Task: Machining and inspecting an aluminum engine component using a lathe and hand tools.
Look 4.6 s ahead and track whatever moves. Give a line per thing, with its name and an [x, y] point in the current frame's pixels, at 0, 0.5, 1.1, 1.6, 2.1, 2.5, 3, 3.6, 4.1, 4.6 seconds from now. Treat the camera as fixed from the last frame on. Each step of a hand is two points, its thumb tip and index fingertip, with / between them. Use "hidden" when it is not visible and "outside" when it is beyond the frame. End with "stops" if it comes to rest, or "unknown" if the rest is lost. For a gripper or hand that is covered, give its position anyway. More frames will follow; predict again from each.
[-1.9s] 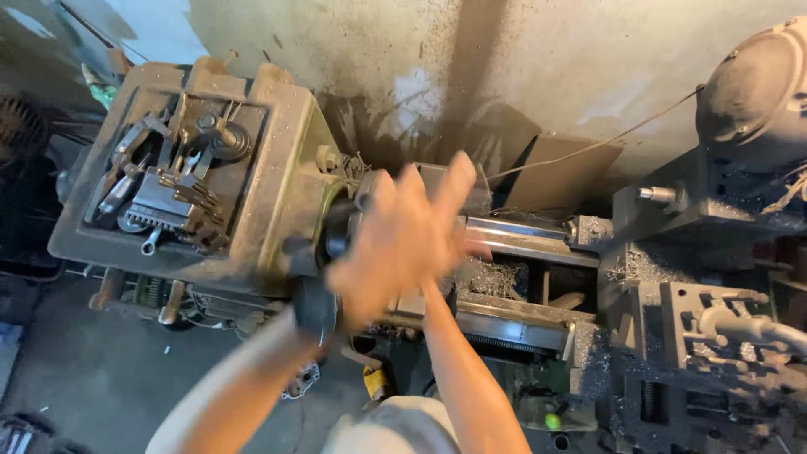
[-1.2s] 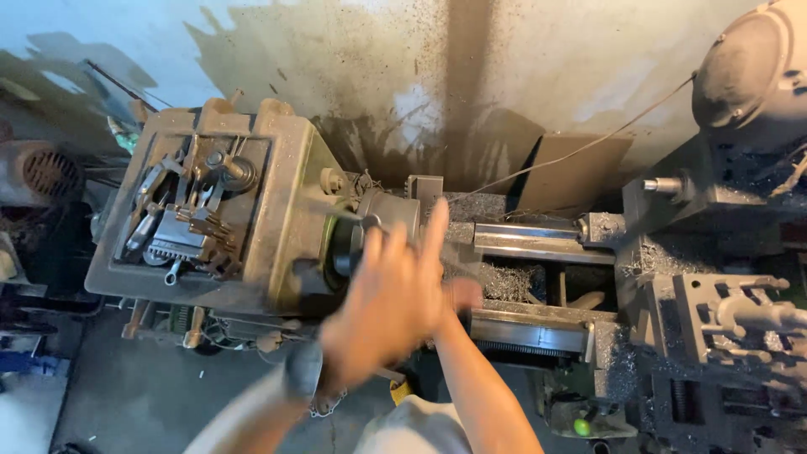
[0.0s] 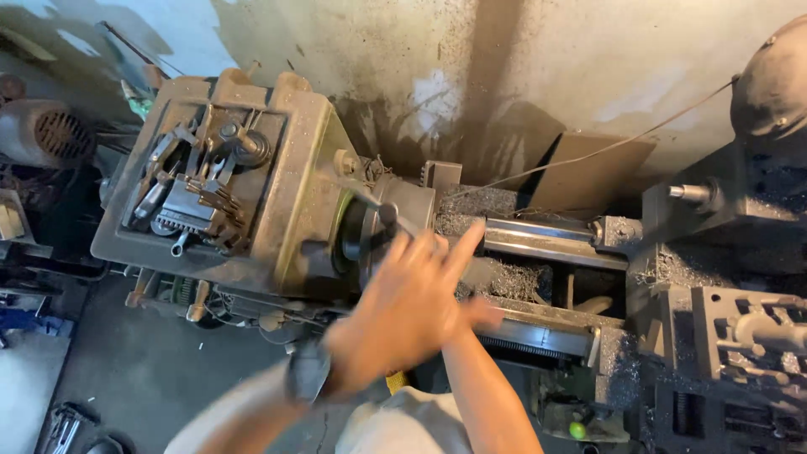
T-handle chuck key: [388, 214] [334, 235] [275, 257] [359, 219] [360, 222] [361, 224] [362, 226] [305, 232] [327, 240] [346, 245]
stepped steel chuck jaw: hidden hidden hidden hidden hidden hidden [471, 347] [507, 365] hidden hidden
left hand: [460, 271]/[425, 196] [465, 218]/[433, 153] [410, 218]/[346, 162] [462, 328]/[414, 238] [457, 258]/[406, 178] [479, 266]/[431, 184] [368, 248]/[352, 239] [320, 247]/[317, 255] [339, 252]/[331, 251] [347, 337]/[296, 276]
right hand: [438, 237]/[426, 242] [457, 248]/[438, 241] [373, 224]/[361, 234] [407, 223]/[391, 226] [441, 239]/[425, 241] [439, 258]/[439, 268] [457, 342]/[467, 336] [496, 356]/[505, 364] [482, 390]/[481, 389] [414, 342]/[422, 311]

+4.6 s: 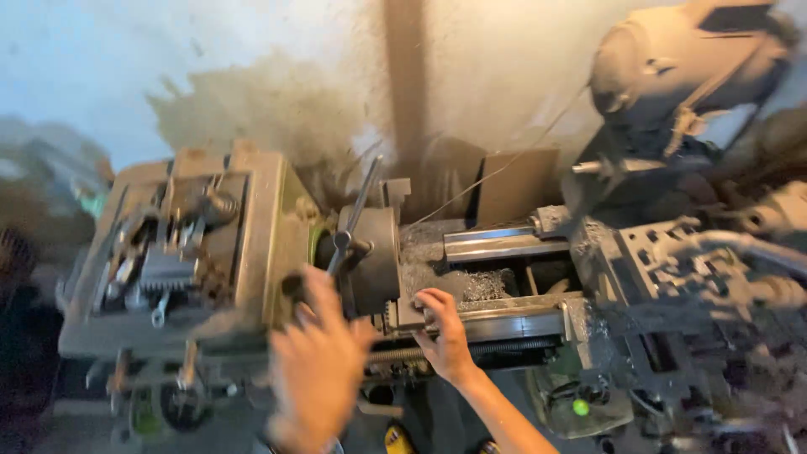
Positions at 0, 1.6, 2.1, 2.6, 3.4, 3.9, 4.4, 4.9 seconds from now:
T-handle chuck key: [344, 240] hidden [322, 255] [361, 233] [357, 247] [349, 242] stops
stepped steel chuck jaw: [406, 313] [518, 367] hidden hidden hidden hidden hidden hidden
stepped steel chuck jaw: [396, 192] [396, 192] [396, 192] [396, 192] [458, 255] [506, 377] [507, 363] hidden
right hand: [418, 332]/[418, 296] [503, 350]/[507, 356] [462, 416]/[461, 414] [414, 223]/[419, 212] [461, 250]/[465, 233] [500, 366]/[514, 374] [500, 358]/[507, 355] [433, 440]/[429, 436]

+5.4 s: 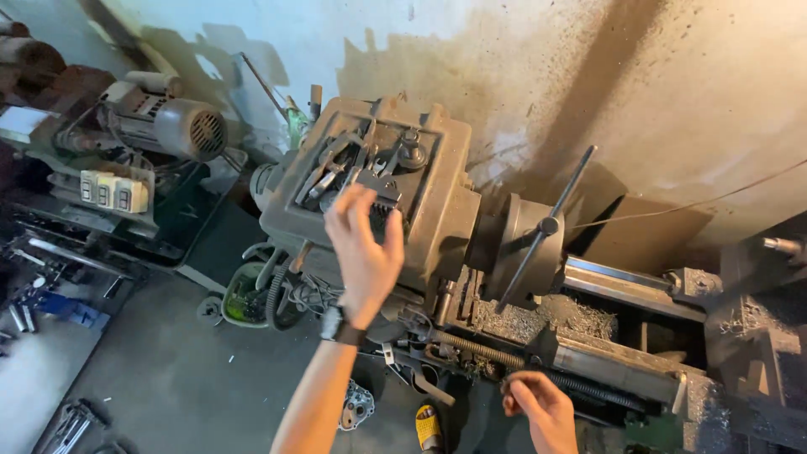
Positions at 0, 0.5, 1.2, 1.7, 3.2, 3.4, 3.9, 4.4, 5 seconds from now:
T-handle chuck key: [549, 226] [549, 226] [549, 226] [549, 226] [458, 213] [369, 244] [487, 223] [495, 233] [504, 245]
toothed steel chuck jaw: [377, 193] [376, 191] [577, 257] [646, 298] [599, 298] [603, 290] [605, 278] [611, 279] [619, 217]
left hand: [402, 219]/[377, 196] [399, 210]/[351, 174] [572, 299]/[584, 213] [639, 338]/[667, 248] [458, 186]/[435, 170] [368, 190]/[336, 173] [455, 232]/[469, 161] unknown
right hand: [518, 386]/[511, 381] [504, 378]/[499, 374] [625, 316]/[633, 306] [653, 321]/[663, 313] [600, 298]/[599, 295] [603, 288]/[602, 286] [604, 277]/[604, 275] [611, 279]/[612, 277] [613, 223]/[628, 201]

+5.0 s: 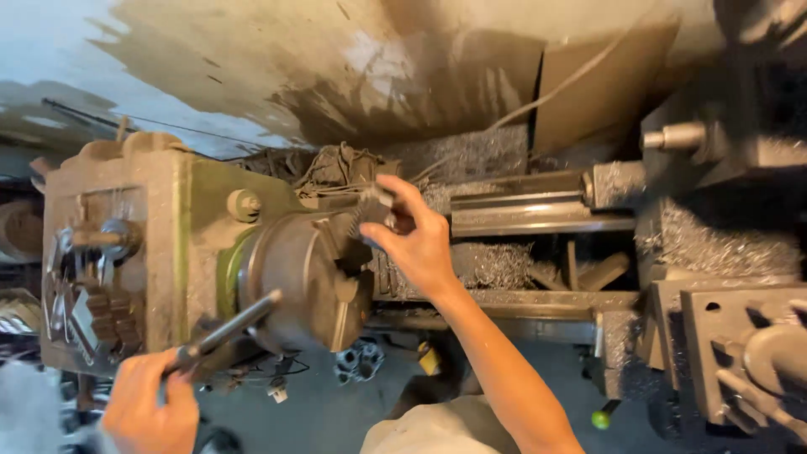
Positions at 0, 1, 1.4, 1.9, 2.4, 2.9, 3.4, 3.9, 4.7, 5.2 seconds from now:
T-handle chuck key: [185, 358] [192, 337] [194, 327] [194, 327] [194, 327] [194, 327] [194, 327] [194, 327] [226, 306] [196, 330]
toothed steel chuck jaw: [375, 214] [316, 204] [304, 196] [312, 210] stops
toothed steel chuck jaw: [91, 318] [91, 318] [91, 318] [91, 318] [88, 319] [72, 330] outside [329, 406] [345, 347] [351, 346]
left hand: [176, 363]/[175, 357] [266, 378]/[181, 282] [25, 311]/outside [57, 356]/[10, 339] [90, 356]/[28, 300] [87, 364]/outside outside outside [176, 246]/[108, 150] [237, 289]/[140, 213]
right hand: [364, 229]/[377, 185] [308, 210]/[302, 183] [309, 209]/[300, 177] [403, 278]/[400, 278] [387, 390]/[392, 388] [353, 409]/[356, 406] outside/[223, 430] [321, 412]/[331, 396] [358, 329]/[361, 339] [366, 323]/[365, 334]

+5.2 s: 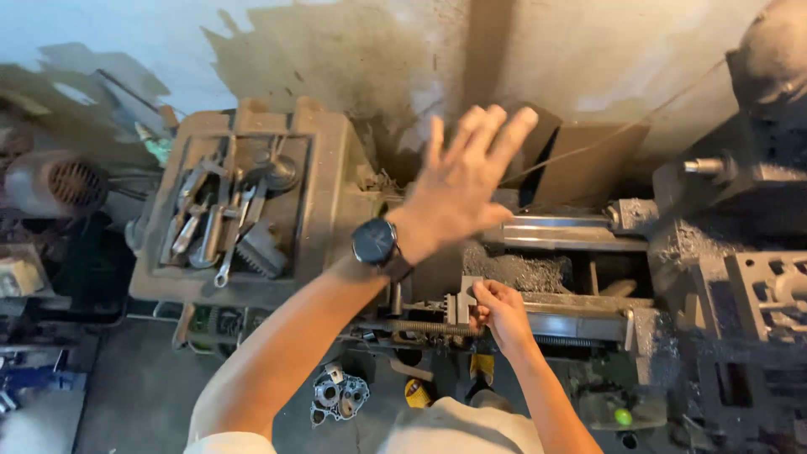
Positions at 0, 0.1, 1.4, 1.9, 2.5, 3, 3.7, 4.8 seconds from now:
T-handle chuck key: [423, 228] [421, 231] [422, 236] [422, 236] [426, 235] [426, 238] hidden [445, 218]
toothed steel chuck jaw: [262, 250] [262, 250] [280, 316] [404, 414] [495, 272] [458, 252] [468, 251] [460, 252]
left hand: [477, 193]/[505, 101] [430, 201]/[425, 108] [307, 330]/[261, 292] [409, 432]/[399, 335] [486, 298]/[480, 264] [453, 298]/[423, 280] [482, 218]/[470, 125] [438, 181]/[435, 84]
right hand: [479, 283]/[474, 295] [483, 285]/[475, 296] [364, 341]/[364, 319] [424, 420]/[423, 405] [499, 262]/[495, 262] [456, 244]/[451, 256] [468, 241]/[454, 257] [462, 244]/[448, 248]

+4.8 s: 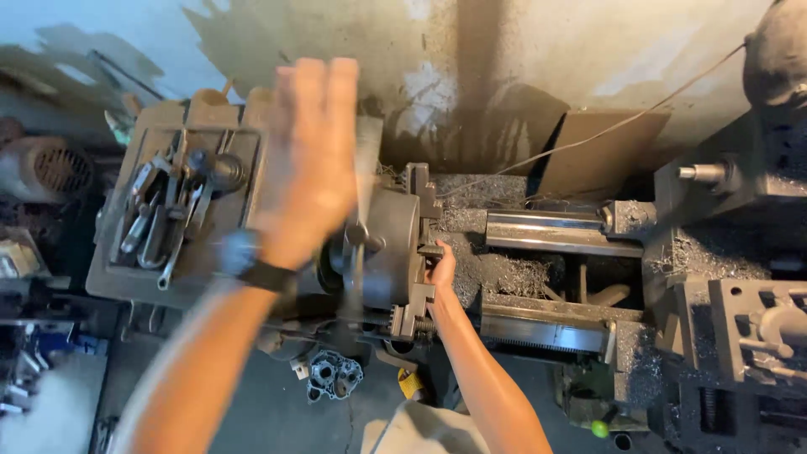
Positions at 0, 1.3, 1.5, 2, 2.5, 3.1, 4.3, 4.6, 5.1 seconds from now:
T-handle chuck key: [358, 235] [348, 240] [337, 246] [310, 261] [338, 254] hidden [325, 242] [344, 241] [338, 245]
toothed steel chuck jaw: [430, 251] [400, 274] hidden hidden hidden hidden hidden hidden hidden
left hand: [360, 191]/[344, 85] [334, 172]/[343, 81] [364, 290]/[361, 208] [340, 301]/[309, 277] [366, 247]/[353, 240] [373, 245]/[356, 229] [359, 245]/[349, 230] [369, 250]/[353, 227] [371, 245]/[356, 231]
right hand: [440, 240]/[426, 244] [544, 227]/[540, 218] [534, 223]/[531, 212] [301, 389]/[294, 375] [359, 322]/[358, 244] [274, 264]/[236, 207] [290, 354]/[277, 302] [351, 248]/[379, 181] [346, 300]/[345, 222]

